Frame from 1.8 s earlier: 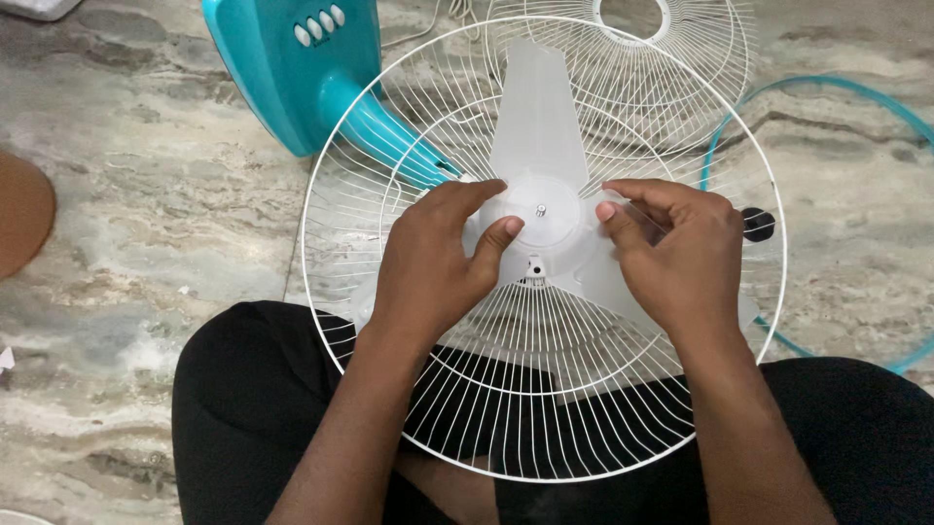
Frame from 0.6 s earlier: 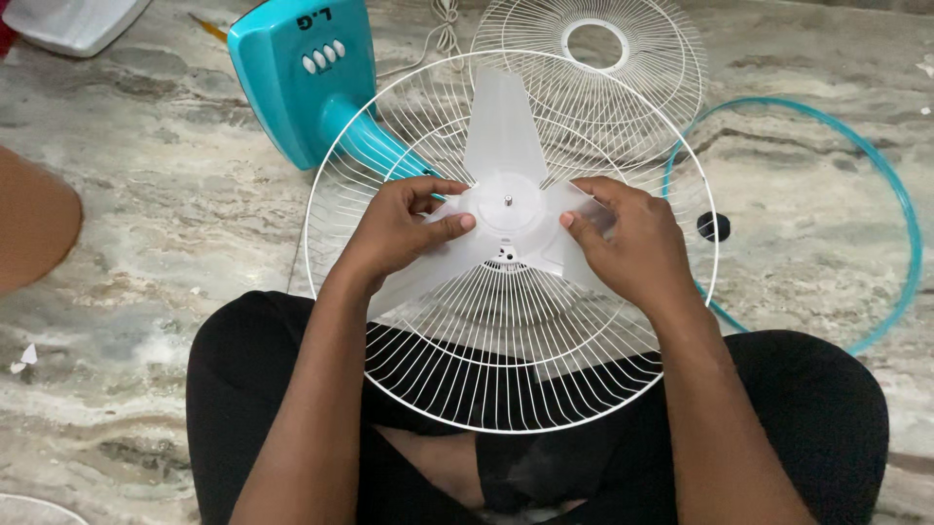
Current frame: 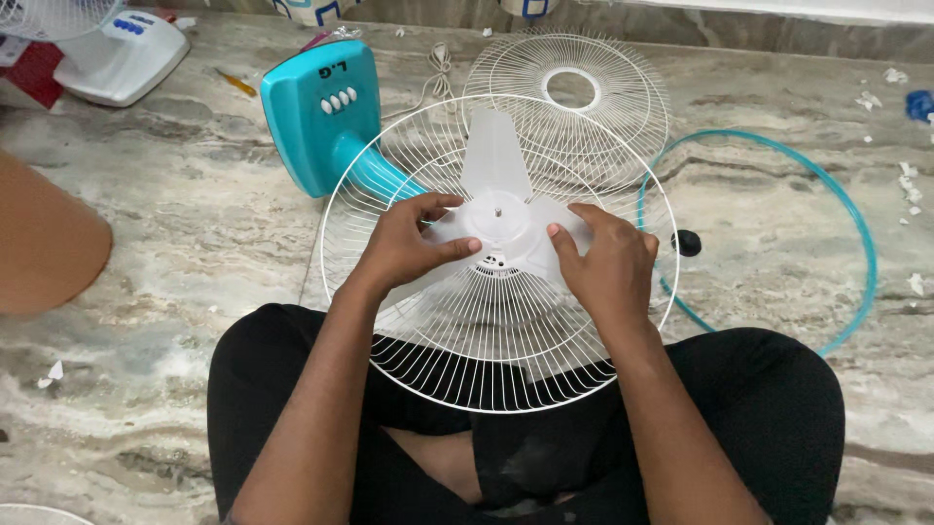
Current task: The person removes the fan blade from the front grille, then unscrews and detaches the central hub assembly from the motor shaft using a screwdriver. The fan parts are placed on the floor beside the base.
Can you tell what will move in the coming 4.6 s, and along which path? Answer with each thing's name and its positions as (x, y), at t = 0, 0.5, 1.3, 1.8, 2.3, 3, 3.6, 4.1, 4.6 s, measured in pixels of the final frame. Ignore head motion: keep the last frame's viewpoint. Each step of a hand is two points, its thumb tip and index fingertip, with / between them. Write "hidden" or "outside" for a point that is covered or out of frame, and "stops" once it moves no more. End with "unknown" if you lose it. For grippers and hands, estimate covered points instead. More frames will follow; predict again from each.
translucent three-blade fan propeller: (498, 216) (500, 217) (581, 182) (669, 167) (733, 160) (741, 159) (757, 189) (768, 249) (779, 248)
left hand: (478, 251)/(459, 203) (482, 244)/(467, 201) (554, 209)/(549, 150) (633, 189)/(639, 131) (672, 158)/(700, 114) (703, 167)/(703, 132) (689, 185)/(678, 155) (686, 186)/(666, 168) (627, 172)/(628, 122)
right hand: (551, 230)/(574, 208) (556, 226)/(577, 210) (624, 182)/(632, 192) (699, 180)/(697, 183) (751, 179)/(748, 186) (761, 178)/(753, 187) (764, 216)/(758, 216) (749, 241)/(763, 242) (743, 183)/(771, 152)

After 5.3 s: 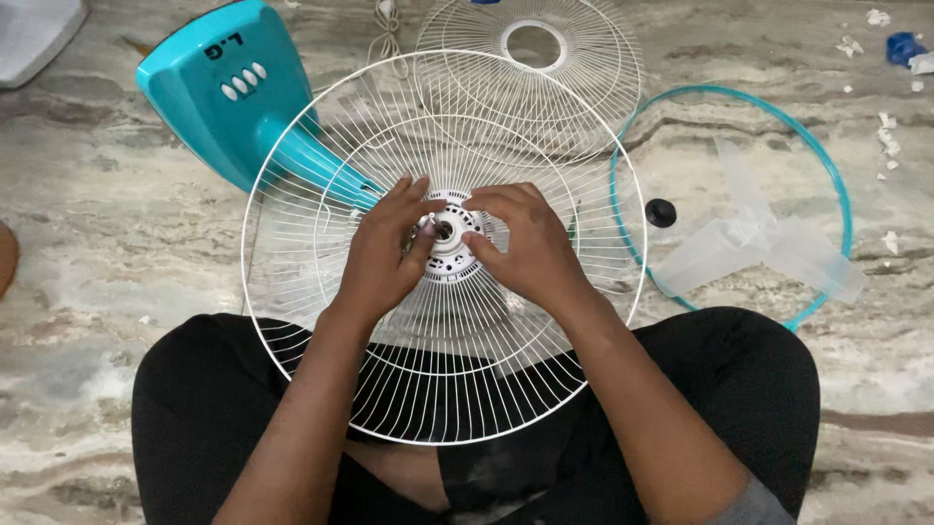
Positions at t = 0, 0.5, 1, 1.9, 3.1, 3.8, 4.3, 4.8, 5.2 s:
left hand: (433, 229)/(444, 202) (457, 263)/(449, 204) (454, 266)/(448, 204) (464, 252)/(450, 204) (454, 275)/(449, 209) (453, 275)/(443, 217) (449, 275)/(445, 215) (452, 274)/(438, 225) (463, 277)/(434, 235)
right hand: (464, 241)/(464, 209) (465, 259)/(458, 214) (471, 253)/(458, 213) (470, 255)/(461, 212) (462, 257)/(464, 215) (482, 235)/(468, 219) (476, 240)/(466, 214) (481, 230)/(467, 224) (474, 227)/(465, 213)

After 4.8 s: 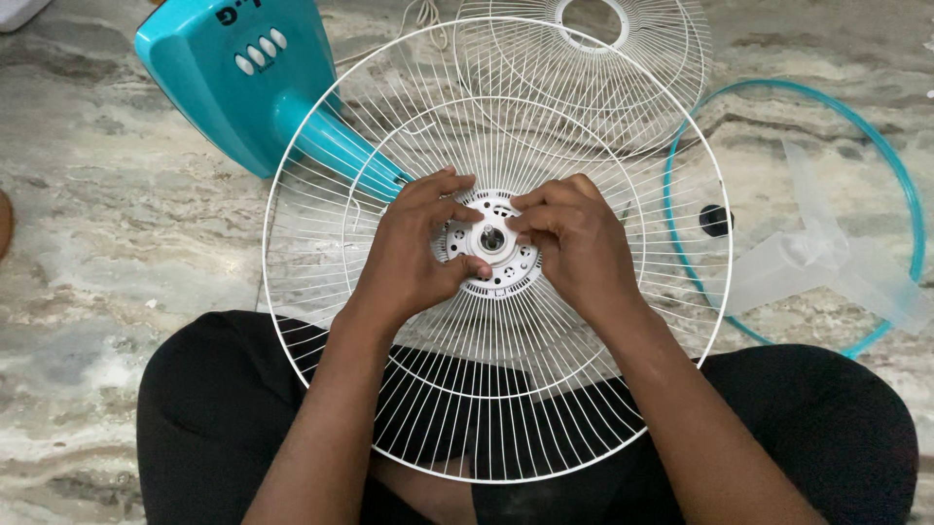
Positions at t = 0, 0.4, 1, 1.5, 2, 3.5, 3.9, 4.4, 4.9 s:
left hand: (488, 280)/(477, 225) (500, 284)/(471, 236) (484, 267)/(476, 233) (479, 267)/(463, 250) (485, 270)/(468, 262) (492, 264)/(504, 208) (496, 277)/(495, 215) (516, 262)/(490, 215) (515, 266)/(485, 219)
right hand: (523, 234)/(508, 226) (516, 230)/(509, 215) (492, 297)/(519, 230) (504, 274)/(510, 227) (513, 267)/(499, 221) (523, 250)/(508, 214) (530, 242)/(507, 217) (392, 386)/(372, 333) (370, 468)/(339, 397)

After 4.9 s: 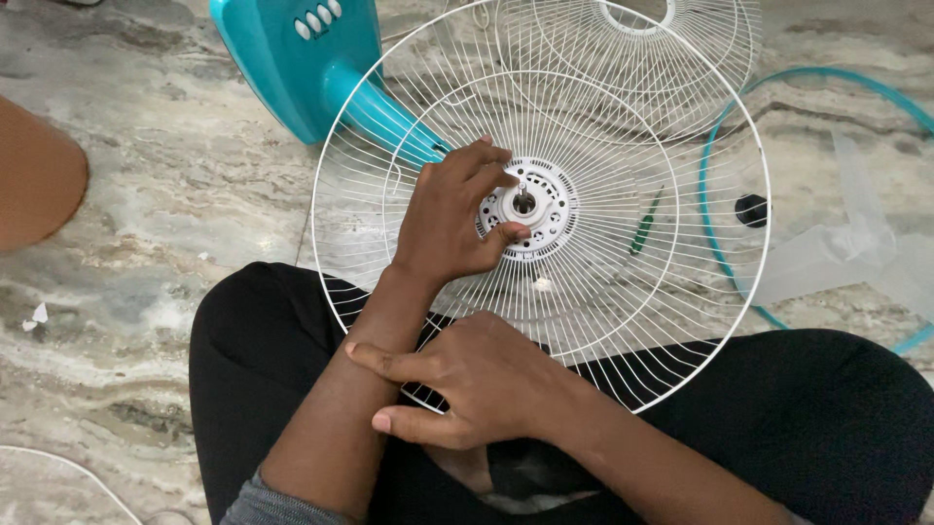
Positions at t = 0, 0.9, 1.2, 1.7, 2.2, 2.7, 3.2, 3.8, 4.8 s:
left hand: (535, 237)/(507, 189) (509, 246)/(505, 184) (509, 243)/(508, 185) (511, 242)/(501, 187) (516, 247)/(491, 197) (515, 249)/(481, 213) (486, 229)/(477, 221) (485, 231)/(497, 182) (523, 248)/(485, 226)
right hand: (383, 424)/(356, 356) (542, 220)/(543, 183) (542, 215)/(542, 197) (546, 201)/(540, 192) (544, 191)/(542, 187) (534, 205)/(539, 189) (518, 257)/(528, 193) (535, 228)/(531, 181) (540, 204)/(545, 182)

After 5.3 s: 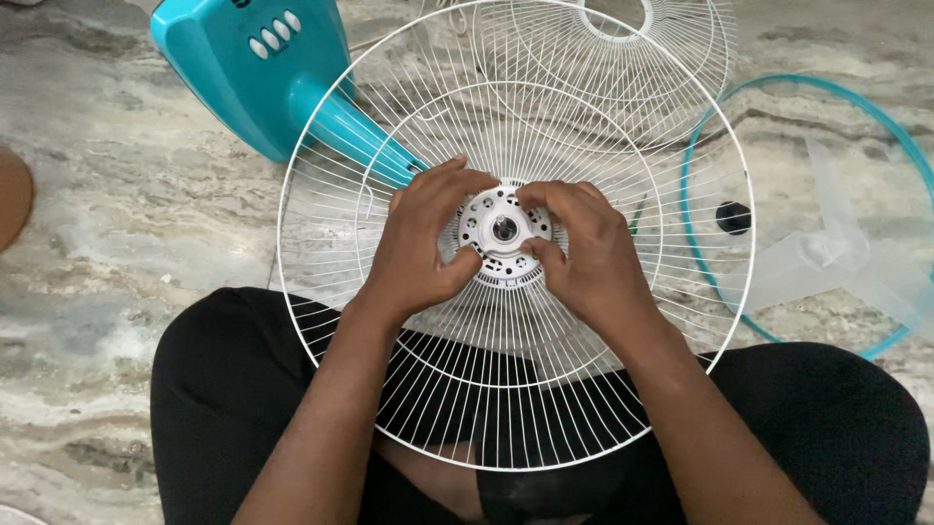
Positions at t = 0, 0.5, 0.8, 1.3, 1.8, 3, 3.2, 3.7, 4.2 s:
left hand: (468, 258)/(487, 194) (463, 243)/(462, 246) (468, 258)/(500, 195) (459, 243)/(467, 250) (461, 250)/(489, 212) (457, 247)/(477, 211) (457, 247)/(492, 212) (451, 243)/(488, 197) (448, 242)/(482, 193)
right hand: (519, 243)/(519, 198) (557, 235)/(529, 191) (525, 255)/(515, 190) (557, 228)/(528, 188) (525, 239)/(522, 192) (513, 258)/(516, 207) (526, 232)/(521, 203) (507, 279)/(514, 205) (536, 243)/(523, 199)

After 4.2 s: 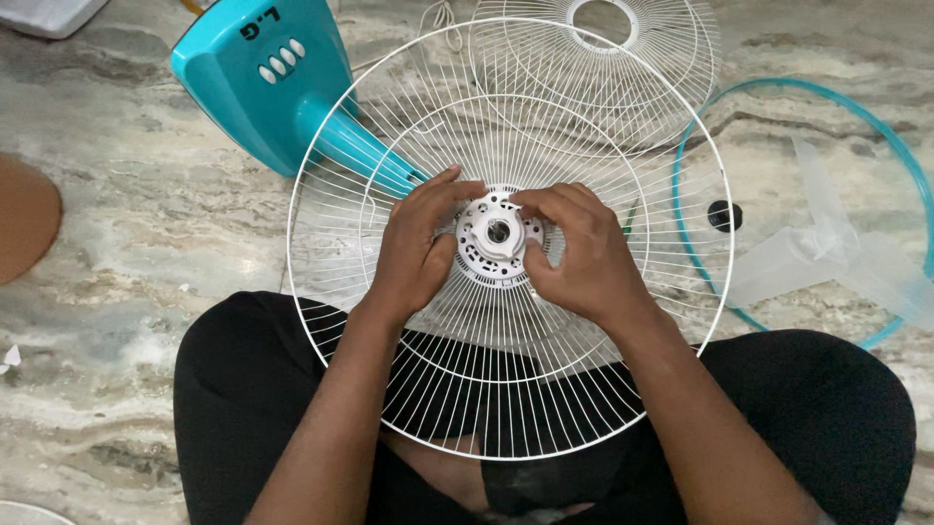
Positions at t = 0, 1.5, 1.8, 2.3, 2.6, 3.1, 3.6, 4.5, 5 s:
white plastic lock nut: (498, 232) (499, 234) (500, 234) (501, 234) (501, 233) (498, 230) (497, 230) (500, 231) (510, 211)
left hand: (445, 245)/(477, 197) (443, 242)/(473, 228) (441, 245)/(473, 207) (437, 244)/(471, 209) (437, 240)/(452, 243) (442, 237)/(464, 220) (435, 243)/(480, 207) (490, 266)/(494, 201) (494, 247)/(493, 178)
right hand: (531, 243)/(516, 201) (528, 237)/(517, 198) (509, 280)/(502, 205) (509, 270)/(506, 199) (549, 232)/(509, 193) (524, 241)/(506, 195) (505, 263)/(506, 196) (514, 261)/(504, 211) (520, 245)/(521, 183)

